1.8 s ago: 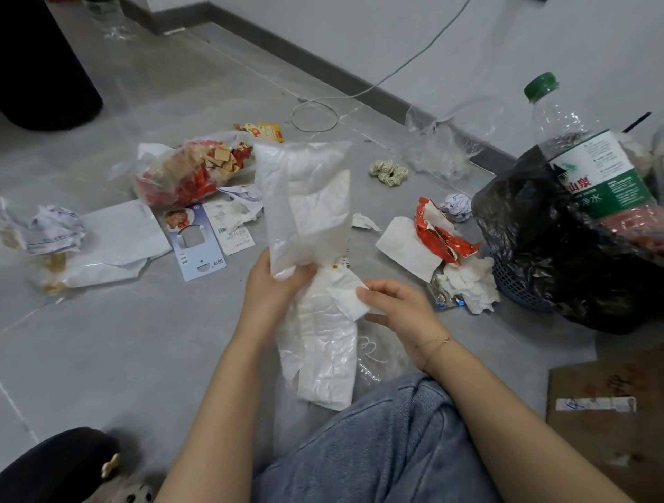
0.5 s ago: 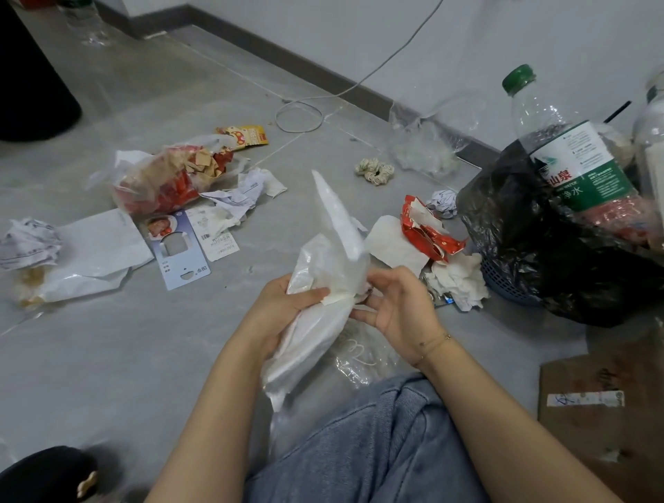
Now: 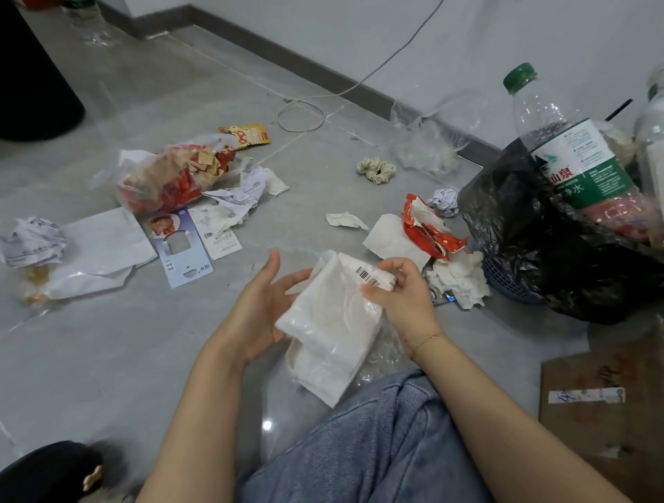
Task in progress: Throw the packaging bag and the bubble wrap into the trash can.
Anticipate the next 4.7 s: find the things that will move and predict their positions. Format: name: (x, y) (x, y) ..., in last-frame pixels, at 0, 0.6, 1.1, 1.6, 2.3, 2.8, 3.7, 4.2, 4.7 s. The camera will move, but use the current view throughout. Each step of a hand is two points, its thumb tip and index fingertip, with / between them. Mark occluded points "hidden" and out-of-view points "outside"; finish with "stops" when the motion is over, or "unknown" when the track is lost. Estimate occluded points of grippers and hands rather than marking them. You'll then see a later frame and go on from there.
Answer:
white plastic mailer bag: (334, 322) (335, 304) (335, 313) (354, 273) outside outside outside outside outside
left hand: (284, 253)/(324, 275) (330, 295)/(324, 278) (316, 278)/(335, 286) (351, 269)/(332, 248) outside outside outside (561, 270)/(567, 249) (333, 299)/(317, 276)
right hand: (360, 291)/(377, 267) (355, 297)/(355, 271) (367, 301)/(343, 289) (370, 278)/(381, 252) outside outside outside outside (399, 319)/(405, 299)

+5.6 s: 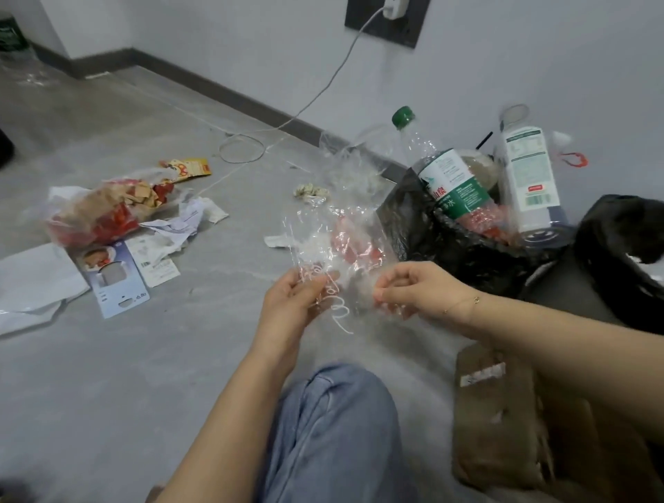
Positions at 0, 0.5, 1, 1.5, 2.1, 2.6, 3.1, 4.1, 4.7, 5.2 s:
clear plastic pouch with white lettering: (340, 264) (545, 337) (529, 389) (608, 393) (662, 380) (584, 384) (567, 378) (558, 400) (544, 429) (564, 419)
open cardboard box: (550, 425) (550, 425) (550, 425) (550, 425) (554, 432) (537, 399) (526, 386) (546, 399) (561, 422) (544, 405)
left hand: (327, 277)/(327, 270) (473, 325)/(478, 327) (460, 321)/(479, 338) (545, 350)/(552, 320) (540, 383)/(547, 319) (515, 371)/(508, 325) (499, 365)/(491, 320) (515, 378)/(504, 330) (516, 390)/(514, 339) (499, 369)/(510, 332)
right hand: (371, 296)/(374, 293) (539, 330)/(539, 328) (576, 334)/(541, 359) (598, 366)/(605, 373) outside (571, 337)/(564, 332) (544, 347)/(581, 360) (533, 363)/(567, 376) (534, 423)/(531, 384) (563, 397)/(536, 355)

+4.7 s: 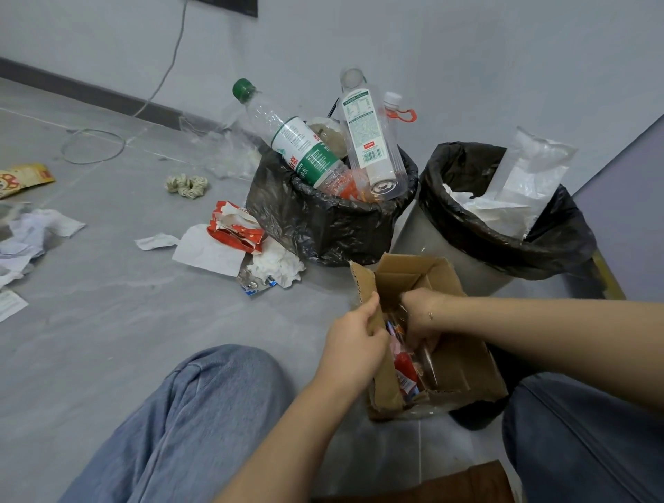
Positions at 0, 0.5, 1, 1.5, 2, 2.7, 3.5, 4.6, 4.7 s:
clear plastic pouch with white lettering: (417, 351) (420, 334) stops
open cardboard box: (427, 340) (414, 331) (419, 326) stops
white tissue with foil blister pack: (271, 267) (271, 267) (271, 267) (276, 266) (278, 280) (297, 276) (302, 277) (530, 160) (504, 176)
red and white wrapper with white paper: (226, 235) (226, 235) (226, 235) (226, 235) (226, 235) (226, 235) (245, 243) (430, 188) (442, 177)
left hand: (378, 325)/(375, 282) (364, 312)/(370, 278) (265, 284)/(257, 272) (268, 273)/(230, 267) (267, 287)/(249, 276) (262, 267)/(253, 250) (230, 245)/(210, 234) (407, 189)/(388, 178) (425, 180)/(406, 169)
right hand: (408, 348)/(406, 317) (412, 320)/(393, 292) (347, 285)/(325, 274) (321, 269)/(310, 268) (317, 272)/(305, 260) (305, 254)/(301, 243) (304, 256)/(295, 246) (558, 155)/(585, 141) (526, 175)/(542, 168)

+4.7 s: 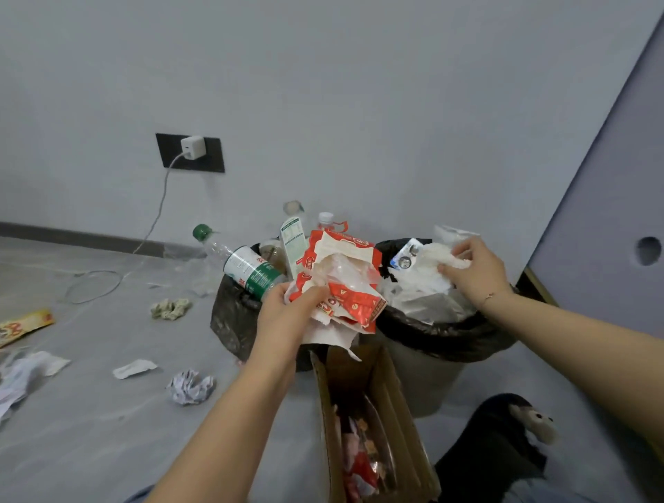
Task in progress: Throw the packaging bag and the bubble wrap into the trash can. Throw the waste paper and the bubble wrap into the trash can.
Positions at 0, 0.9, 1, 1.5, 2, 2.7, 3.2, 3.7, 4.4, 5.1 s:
red and white wrapper with white paper: (338, 287) (386, 246) (402, 247) (425, 292) (413, 306) stops
crumpled printed paper ball: (191, 387) (191, 387) (191, 387) (191, 387) (191, 387) (191, 387) (191, 387) (188, 385) (247, 407) (284, 416)
small white paper scrap: (135, 368) (135, 368) (135, 368) (135, 368) (135, 368) (135, 368) (135, 368) (135, 368) (145, 363) (233, 377)
left hand: (328, 290)/(319, 281) (378, 246)/(355, 235) (393, 248)/(369, 236) (404, 271)/(396, 269) (368, 285)/(379, 259) (371, 274)/(379, 257) (224, 365)/(241, 336) (128, 421)/(138, 396) (134, 385)/(138, 366) (222, 379)/(227, 380)
right hand: (439, 264)/(451, 257) (432, 311)/(433, 323) (436, 318)/(422, 322) (415, 290)/(408, 264) (418, 335)/(379, 307) (399, 299)/(394, 273) (282, 331)/(261, 321) (179, 399)/(182, 372) (222, 409)/(230, 394) (267, 410)/(280, 399)

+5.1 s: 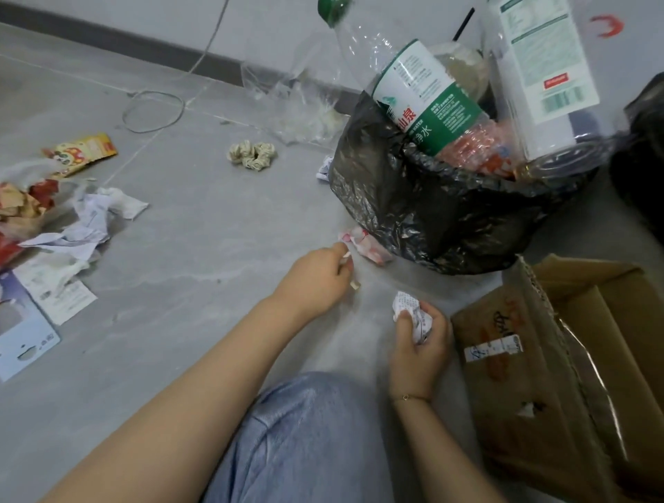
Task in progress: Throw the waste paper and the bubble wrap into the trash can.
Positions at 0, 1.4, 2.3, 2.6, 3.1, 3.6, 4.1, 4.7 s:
crumpled printed paper ball: (412, 315) (402, 315) outside outside outside outside hidden hidden
small white paper scrap: (344, 257) (377, 265) (439, 196) outside hidden hidden hidden hidden
small pink and red wrapper: (367, 246) hidden (511, 254) outside outside outside hidden hidden
left hand: (341, 262)/(343, 262) (385, 276)/(370, 264) (535, 193)/(520, 239) outside outside (593, 131)/(617, 130) (207, 274)/(213, 260) (207, 283)/(198, 260)
right hand: (406, 312)/(418, 299) (395, 311)/(408, 300) outside outside outside outside (281, 209)/(272, 196) (250, 185)/(244, 171)

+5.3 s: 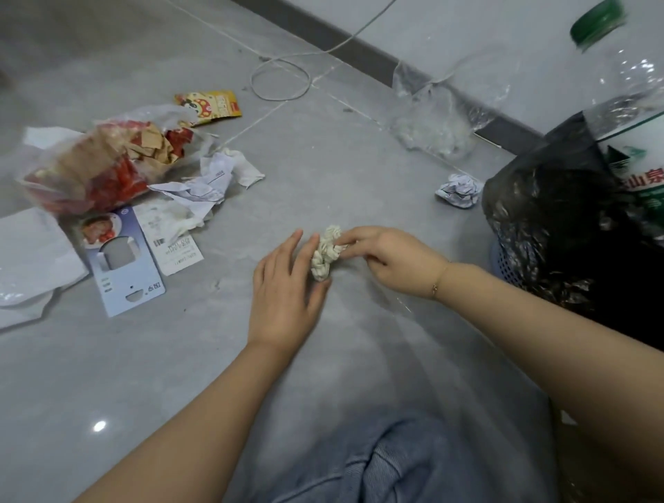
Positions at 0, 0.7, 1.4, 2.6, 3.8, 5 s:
cream patterned scrunchie: (327, 252) (325, 255) (326, 255) (401, 302) outside outside
crumpled printed paper ball: (459, 191) (451, 188) (435, 148) (539, 330) outside outside
crumpled clear plastic wrap: (441, 114) (441, 114) (434, 111) (483, 286) outside (456, 278)
left hand: (326, 277)/(313, 237) (307, 278)/(310, 274) (307, 279)/(311, 274) (422, 330)/(423, 308) outside (393, 279)/(383, 202)
right hand: (372, 255)/(339, 258) (437, 198)/(446, 180) (429, 143)/(481, 111) (532, 351)/(539, 284) outside (542, 293)/(535, 277)

